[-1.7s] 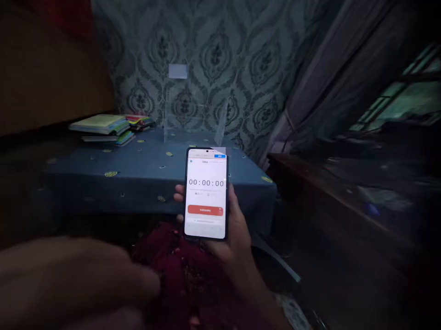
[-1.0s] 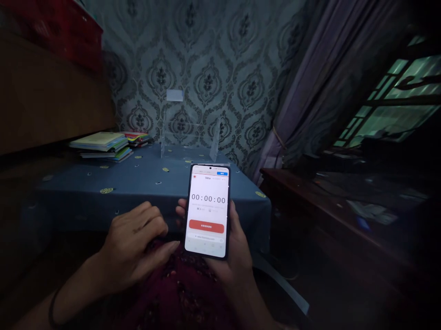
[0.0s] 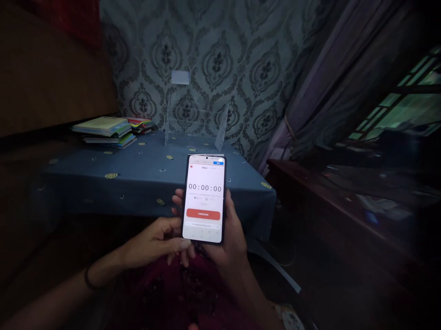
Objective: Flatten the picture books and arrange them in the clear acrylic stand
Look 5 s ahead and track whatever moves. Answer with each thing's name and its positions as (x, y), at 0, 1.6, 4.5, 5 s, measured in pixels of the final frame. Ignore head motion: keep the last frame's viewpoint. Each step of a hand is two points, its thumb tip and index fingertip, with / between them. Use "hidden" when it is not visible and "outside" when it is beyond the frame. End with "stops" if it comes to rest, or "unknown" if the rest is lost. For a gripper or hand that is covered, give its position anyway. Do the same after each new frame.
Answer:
black smartphone: (205, 199) (133, 167) (34, 142) (34, 142)
cream and green picture book: (101, 124) (101, 124) (111, 121) (113, 115)
left hand: (194, 242)/(195, 247) (122, 178)/(132, 182) (113, 131)/(105, 130) (109, 124)/(112, 126)
right hand: (223, 184)/(190, 184) (147, 158)/(132, 159) (169, 149)/(163, 148) (139, 129)/(135, 136)

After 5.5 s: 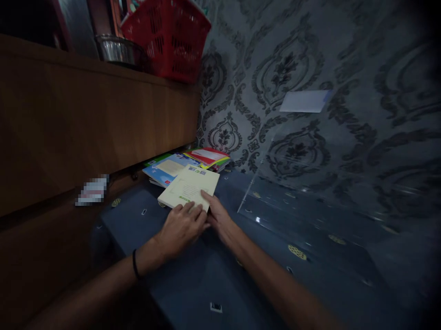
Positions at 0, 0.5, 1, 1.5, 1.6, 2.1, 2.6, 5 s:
cream and green picture book: (189, 189) (224, 252) (254, 283) (235, 296) (235, 296) (230, 299) (245, 282) outside
left hand: (203, 221)/(207, 215) (218, 236)/(215, 226) (247, 265)/(238, 247) (249, 271)/(242, 262) (250, 270)/(244, 261) (253, 266)/(244, 252) (260, 256)/(262, 252) outside/(220, 329)

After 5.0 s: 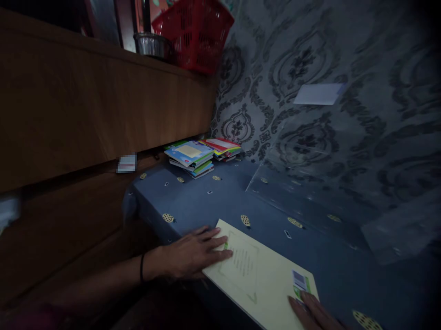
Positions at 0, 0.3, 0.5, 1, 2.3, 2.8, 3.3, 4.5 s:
cream and green picture book: (258, 273) (265, 279) (278, 265) (289, 260) (265, 264) (263, 262) (260, 262) (256, 262)
left hand: (212, 282)/(232, 255) (227, 263)/(231, 251) (240, 232)/(232, 230) (258, 204)/(251, 206) (298, 217)/(291, 226) (262, 214)/(264, 216) (250, 214)/(253, 215) (249, 218)/(256, 219)

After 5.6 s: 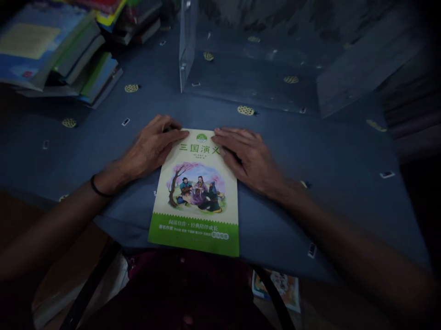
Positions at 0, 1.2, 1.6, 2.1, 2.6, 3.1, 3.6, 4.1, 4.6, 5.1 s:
cream and green picture book: (196, 188) (197, 191) (198, 187) (197, 185) (195, 168) (197, 169) (198, 168) (196, 167) (193, 166) (193, 165)
left hand: (179, 141)/(189, 133) (229, 158)/(243, 148) (228, 244)/(245, 210) (219, 255)/(243, 233) (206, 226)/(238, 223) (214, 230)/(229, 222) (178, 173)/(185, 154) (184, 135)/(185, 119) (198, 116)/(197, 111) (197, 116)/(198, 112)
right hand: (220, 150)/(206, 141) (253, 142)/(240, 126) (251, 143)/(236, 134) (247, 144)/(232, 135) (242, 146)/(228, 136) (229, 186)/(211, 178) (225, 193)/(206, 186) (240, 160)/(226, 155) (250, 151)/(237, 141) (241, 142)/(236, 136)

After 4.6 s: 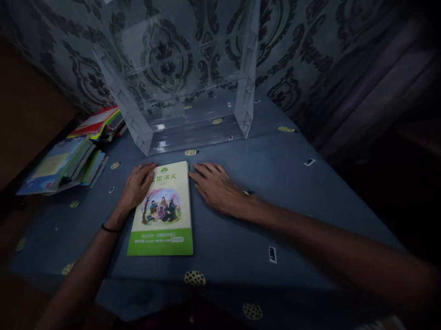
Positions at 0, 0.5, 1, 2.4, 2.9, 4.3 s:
cream and green picture book: (163, 207) (163, 206) (164, 207) (163, 208) (163, 208) (147, 214)
left hand: (154, 171)/(158, 166) (153, 172)/(158, 167) (152, 172)/(158, 167) (151, 173)/(158, 167) (151, 173)/(157, 167) (173, 210)/(176, 200)
right hand: (197, 183)/(188, 178) (191, 178)/(188, 174) (196, 169)/(193, 172) (204, 165)/(202, 168) (192, 170)/(191, 175) (193, 168)/(186, 169)

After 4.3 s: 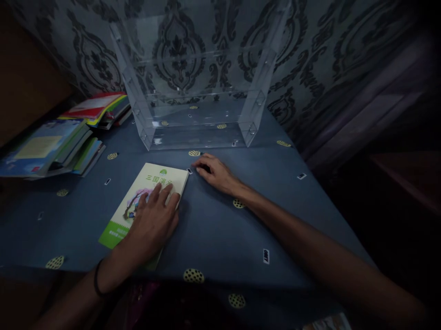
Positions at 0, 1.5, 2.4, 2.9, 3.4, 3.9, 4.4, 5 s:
left hand: (176, 208)/(179, 198) (170, 189)/(185, 179) outside/(151, 312) unknown
right hand: (198, 169)/(191, 169) (194, 175)/(180, 176) (191, 178)/(180, 177) (190, 179)/(180, 177) unknown

